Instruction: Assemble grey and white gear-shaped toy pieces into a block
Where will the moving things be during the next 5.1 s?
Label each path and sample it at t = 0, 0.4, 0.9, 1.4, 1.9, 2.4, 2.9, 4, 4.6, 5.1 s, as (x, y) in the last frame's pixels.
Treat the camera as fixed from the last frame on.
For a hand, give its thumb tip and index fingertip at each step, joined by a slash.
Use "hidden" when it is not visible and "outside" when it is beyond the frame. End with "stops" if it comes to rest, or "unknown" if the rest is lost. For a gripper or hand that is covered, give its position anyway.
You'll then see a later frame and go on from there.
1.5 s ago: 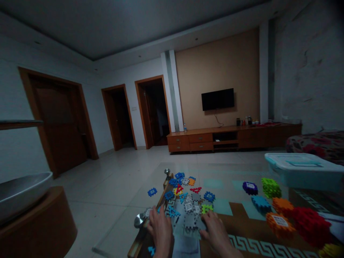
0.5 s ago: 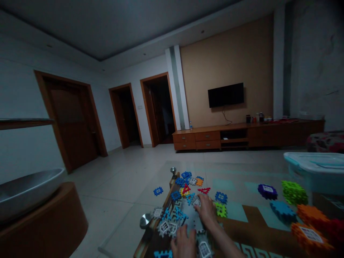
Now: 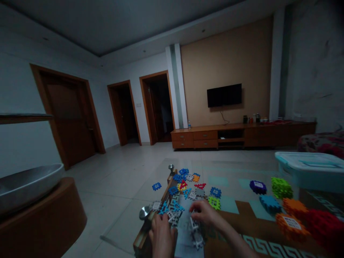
stack of grey and white gear pieces: (197, 237) (197, 235) (205, 246) (215, 251) (216, 243) (214, 243) (214, 243) (214, 251) (214, 251) (212, 253)
grey and white gear piece: hidden (201, 203) (201, 203) (201, 203) (201, 203) (201, 203) (201, 203) (200, 202) (207, 195) hidden
grey and white gear piece: (169, 220) (169, 220) (169, 220) (169, 220) (169, 220) (169, 220) (169, 220) hidden (185, 234) hidden
grey and white gear piece: (172, 217) (173, 216) (174, 216) (203, 229) hidden hidden hidden hidden hidden hidden
left hand: (169, 230)/(169, 220) (167, 222)/(170, 211) (172, 223)/(170, 210) (207, 238)/(196, 218) (219, 256)/(208, 229) (212, 257)/(215, 233) (202, 243)/(208, 223) (185, 235)/(186, 216) (189, 244)/(191, 220) (191, 248)/(194, 224)
right hand: (195, 218)/(190, 213) (198, 235)/(192, 222) outside/(197, 229) (224, 231)/(219, 216) (224, 232)/(217, 226) (222, 232)/(216, 231) (220, 238)/(222, 233) (206, 206)/(198, 202) (210, 196)/(204, 193) (207, 244)/(203, 235)

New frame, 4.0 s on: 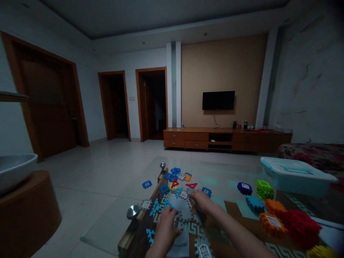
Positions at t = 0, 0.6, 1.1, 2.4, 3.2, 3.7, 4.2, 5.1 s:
stack of grey and white gear pieces: (204, 251) (204, 251) (201, 252) (196, 239) (203, 239) (205, 247) (204, 242) hidden
grey and white gear piece: (192, 201) (200, 195) hidden hidden hidden hidden hidden hidden
left hand: (175, 235)/(177, 216) (180, 244)/(182, 220) (181, 249)/(185, 224) (181, 244)/(181, 224) (200, 248)/(201, 224) outside/(204, 230) outside/(209, 239) (142, 212)/(148, 205)
right hand: (197, 206)/(189, 202) (202, 196)/(196, 193) (198, 243)/(194, 235) outside/(191, 227) (213, 217)/(209, 207) (217, 248)/(206, 224) unknown

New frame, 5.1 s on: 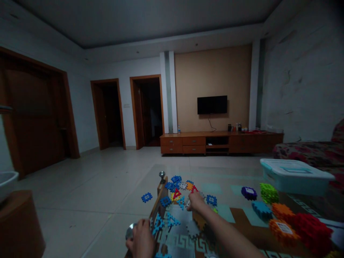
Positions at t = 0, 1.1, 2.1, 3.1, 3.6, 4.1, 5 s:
stack of grey and white gear pieces: hidden outside outside hidden hidden hidden (213, 254)
grey and white gear piece: (183, 186) (183, 186) (183, 186) (183, 186) (181, 185) (203, 198) hidden
left hand: (143, 232)/(150, 222) (139, 236)/(145, 226) (147, 230)/(139, 231) unknown
right hand: (186, 204)/(187, 199) outside/(206, 246) (226, 226)/(220, 224) (199, 201)/(193, 193) (186, 193)/(180, 189) (205, 208)/(201, 197) outside/(215, 246)

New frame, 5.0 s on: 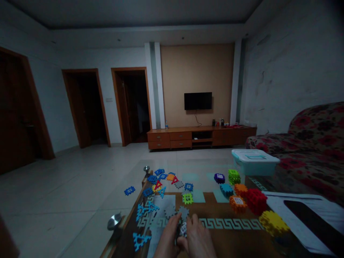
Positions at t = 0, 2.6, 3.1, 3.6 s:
stack of grey and white gear pieces: (183, 229) hidden (250, 217) (250, 217)
right hand: (184, 241)/(185, 223) (231, 204)/(223, 196) (203, 215)/(196, 214) (188, 219)/(179, 210)

